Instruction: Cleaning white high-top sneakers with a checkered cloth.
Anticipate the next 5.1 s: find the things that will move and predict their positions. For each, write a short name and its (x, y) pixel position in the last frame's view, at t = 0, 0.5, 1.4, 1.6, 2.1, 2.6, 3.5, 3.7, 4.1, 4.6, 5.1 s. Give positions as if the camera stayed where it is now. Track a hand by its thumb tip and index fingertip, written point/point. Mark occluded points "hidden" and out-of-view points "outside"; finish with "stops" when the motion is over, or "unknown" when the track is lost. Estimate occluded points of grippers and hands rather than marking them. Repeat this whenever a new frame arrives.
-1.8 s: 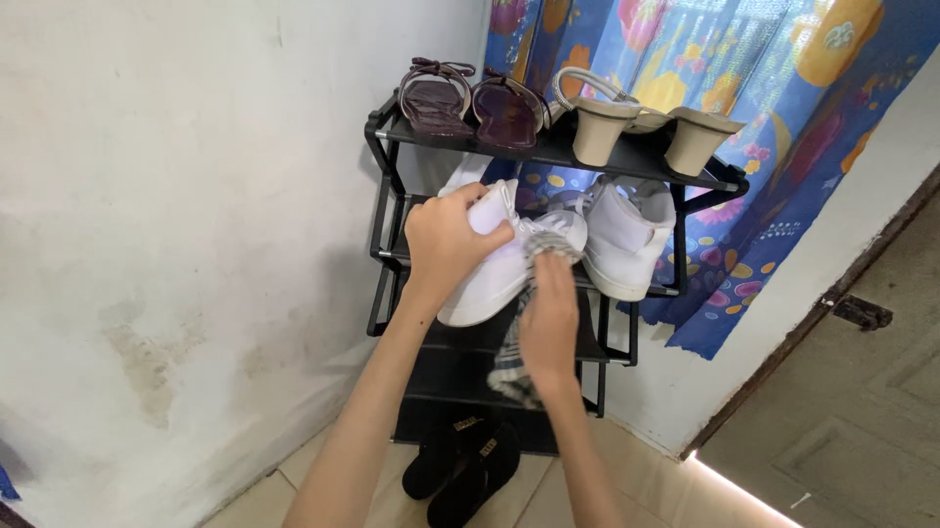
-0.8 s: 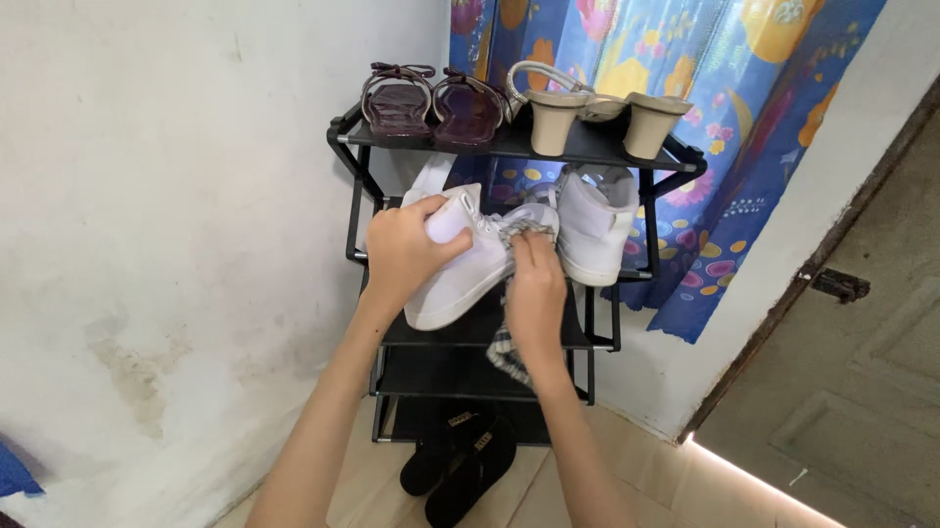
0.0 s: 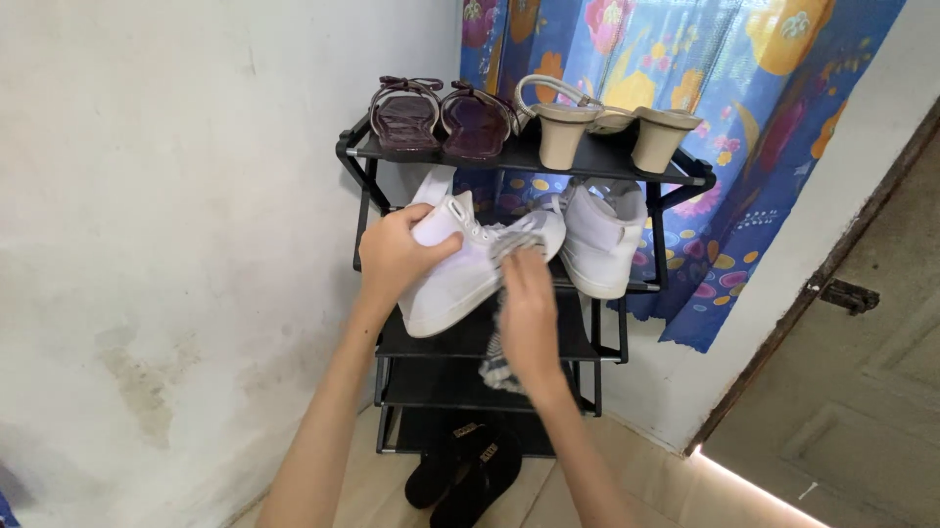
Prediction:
checkered cloth: (507, 308) (537, 291) (504, 321) (519, 314) (519, 315) (505, 318) (512, 314) (483, 326) (534, 318) (552, 313) (522, 306)
right hand: (514, 290)/(510, 257) (524, 292)/(521, 261) (515, 309)/(505, 279) (532, 299)/(524, 263) (525, 299)/(521, 271) (506, 319)/(499, 301) (533, 307)/(527, 274) (500, 317)/(488, 275) (550, 283)/(537, 256) (567, 282)/(558, 252) (529, 309)/(510, 279)

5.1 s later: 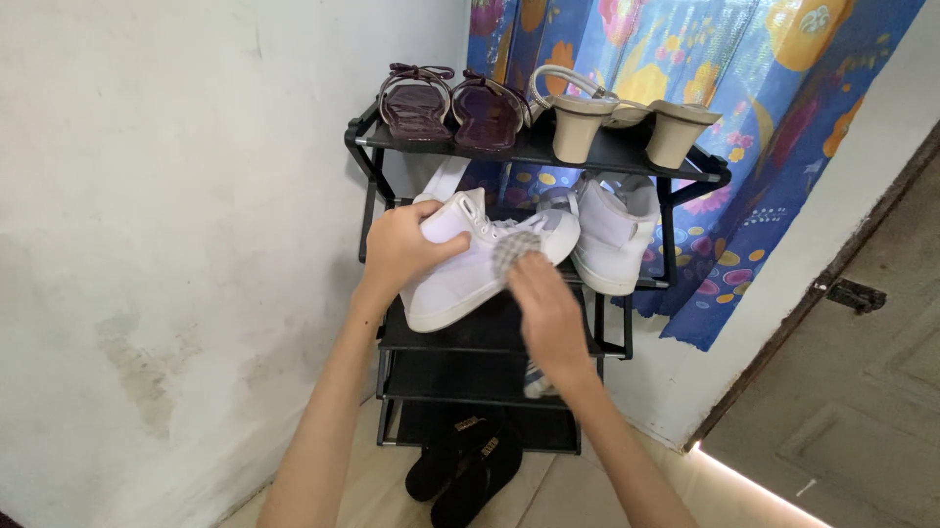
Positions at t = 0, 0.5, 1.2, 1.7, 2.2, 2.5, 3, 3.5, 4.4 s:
checkered cloth: (526, 296) (508, 297) (528, 289) (491, 315) (481, 317) (460, 313) (520, 289) (504, 327) (491, 342)
left hand: (468, 239)/(448, 219) (468, 236)/(445, 217) (477, 244)/(455, 224) (461, 241)/(441, 217) (460, 244)/(439, 224) (457, 247)/(439, 225) stops
right hand: (532, 300)/(514, 269) (503, 306)/(489, 272) (531, 293)/(524, 267) (475, 339)/(459, 311) (472, 340)/(449, 301) (449, 347)/(428, 316) (521, 267)/(513, 238) (535, 298)/(521, 254) (516, 287)/(513, 260)

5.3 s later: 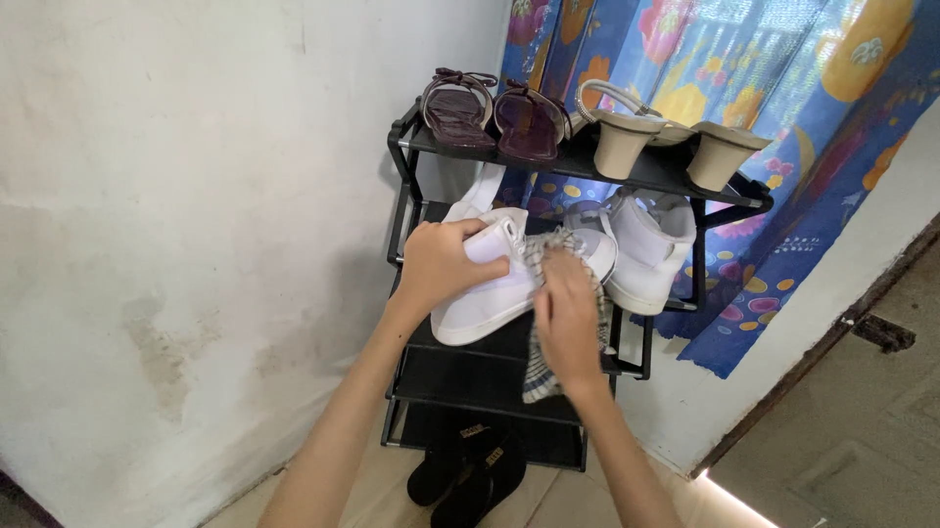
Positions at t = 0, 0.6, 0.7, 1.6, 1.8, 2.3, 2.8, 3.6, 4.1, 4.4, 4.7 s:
white high-top sneaker: (505, 282) (509, 275) (504, 272) (517, 276) (516, 274) (512, 277) (514, 276) (526, 285) (533, 288) (541, 284) (547, 286)
checkered cloth: (555, 314) (556, 310) (537, 328) (547, 337) (560, 322) (558, 333) (539, 342) (569, 327) (566, 346) (551, 382) (574, 380)
left hand: (505, 266)/(488, 234) (512, 257)/(493, 230) (512, 252)/(489, 227) (522, 254)/(499, 229) (523, 252)/(500, 228) (501, 261)/(485, 236) (518, 257)/(500, 233) (533, 263)/(511, 236) (546, 266)/(530, 236) (573, 271)/(558, 247) (583, 273)/(577, 256)
right hand: (538, 294)/(544, 262) (564, 302)/(557, 272) (526, 326)/(520, 287) (571, 306)/(564, 270) (539, 322)/(532, 288) (578, 295)/(570, 262) (561, 304)/(545, 267) (582, 296)/(574, 262) (589, 294)/(580, 262) (583, 306)/(575, 271) (592, 305)/(585, 271)

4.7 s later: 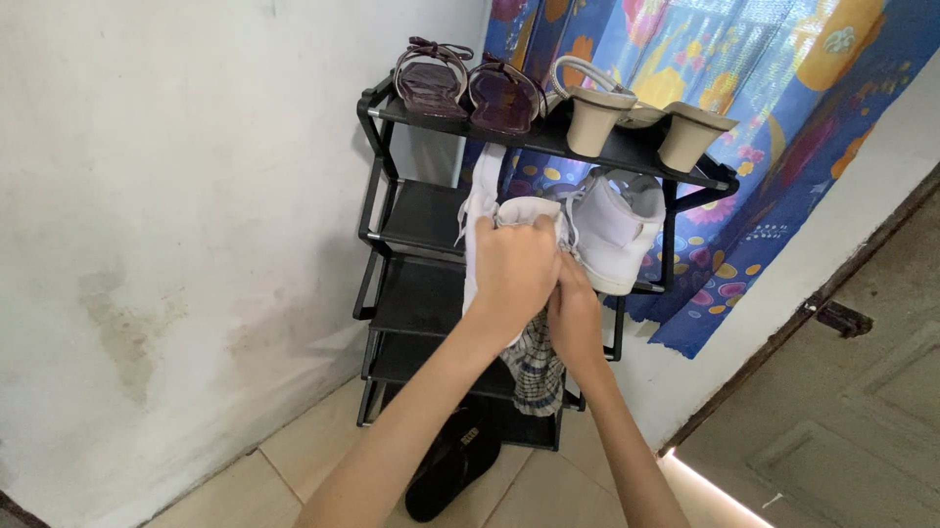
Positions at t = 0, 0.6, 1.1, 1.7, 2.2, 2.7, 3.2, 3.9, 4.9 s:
white high-top sneaker: (511, 264) (507, 258) (492, 247) (479, 249) (499, 255) (499, 257) (486, 252) (477, 249) (477, 255)
checkered cloth: (536, 356) (525, 352) (493, 331) (496, 301) (537, 312) (506, 352) (488, 330) (474, 341) (527, 280)
left hand: (546, 251)/(541, 235) (557, 237)/(536, 225) (526, 217)/(505, 195) (498, 217)/(475, 193) (541, 239)/(526, 215) (539, 237)/(522, 216) (514, 225)/(491, 207) (475, 239)/(456, 224) (492, 236)/(465, 224)
right hand: (555, 283)/(549, 250) (556, 285)/(547, 243) (519, 294)/(520, 244) (506, 280)/(503, 231) (548, 275)/(550, 236) (541, 299)/(535, 244) (503, 321)/(502, 271) (499, 312)/(480, 267) (505, 297)/(498, 258)

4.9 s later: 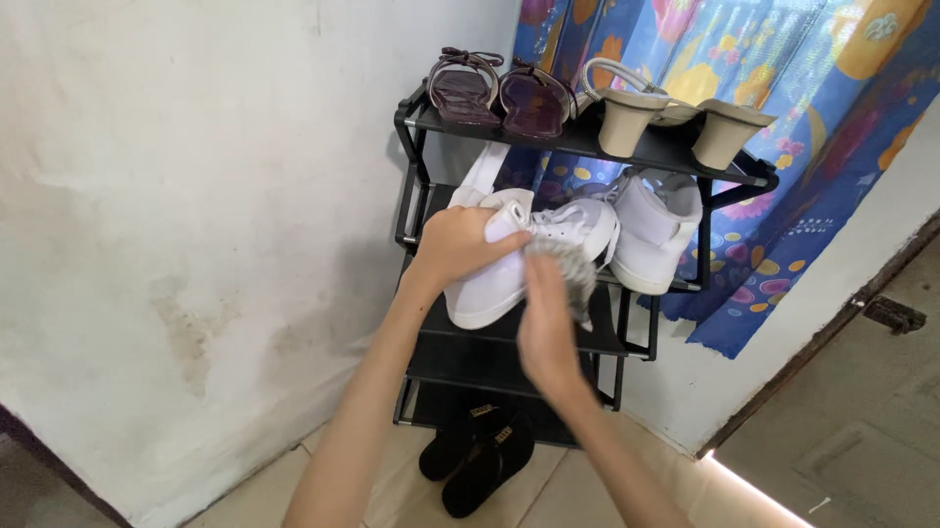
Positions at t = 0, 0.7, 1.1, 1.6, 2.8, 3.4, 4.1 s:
checkered cloth: (562, 282) (573, 281) (548, 288) (538, 332) (557, 297) (556, 307) (538, 330)
right hand: (540, 298)/(534, 260) (576, 260)/(613, 222) (558, 277)/(566, 262) (537, 304)/(527, 279) (570, 271)/(565, 246) (570, 293)/(567, 263) (564, 294)/(570, 251)

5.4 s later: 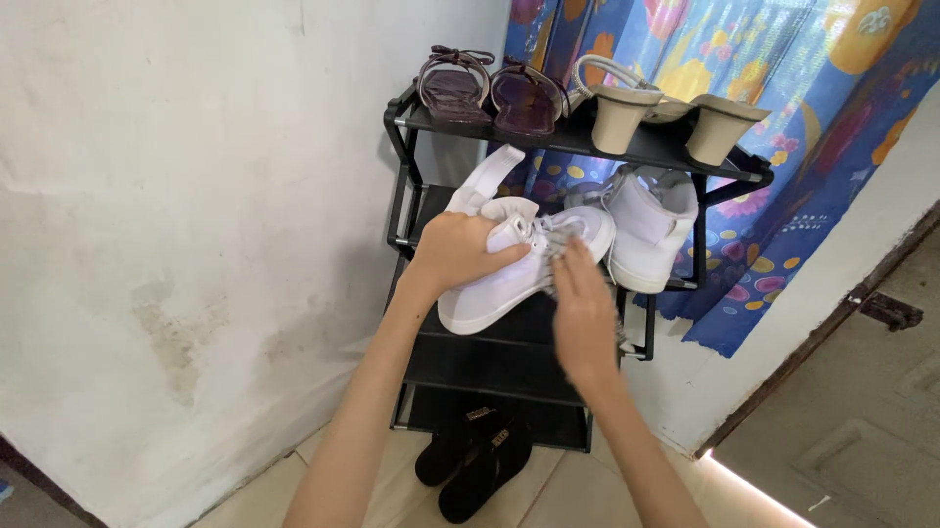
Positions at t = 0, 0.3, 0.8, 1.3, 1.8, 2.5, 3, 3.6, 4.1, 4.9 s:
white high-top sneaker: (510, 267) (507, 254) (509, 254) (506, 261) (510, 267) (513, 266) (514, 255) (514, 258) (529, 257) (521, 256)
checkered cloth: (576, 286) (507, 339) (477, 356) (573, 299) (582, 296) (559, 315) (576, 318) (561, 299) (558, 321) (550, 313)
left hand: (527, 251)/(497, 232) (512, 239)/(487, 231) (503, 238)/(478, 242) (509, 246)/(486, 242) (528, 249)/(501, 223) (531, 250)/(501, 229) (505, 235)/(494, 237) (507, 233)/(493, 237) (534, 236)/(508, 236) (527, 233)/(494, 235)
right hand: (564, 282)/(560, 258) (535, 314)/(507, 281) (482, 346)/(460, 311) (567, 274)/(561, 240) (581, 281)/(571, 246) (567, 302)/(565, 256) (575, 287)/(559, 249) (571, 263)/(565, 227) (591, 286)/(574, 250) (569, 277)/(558, 236)

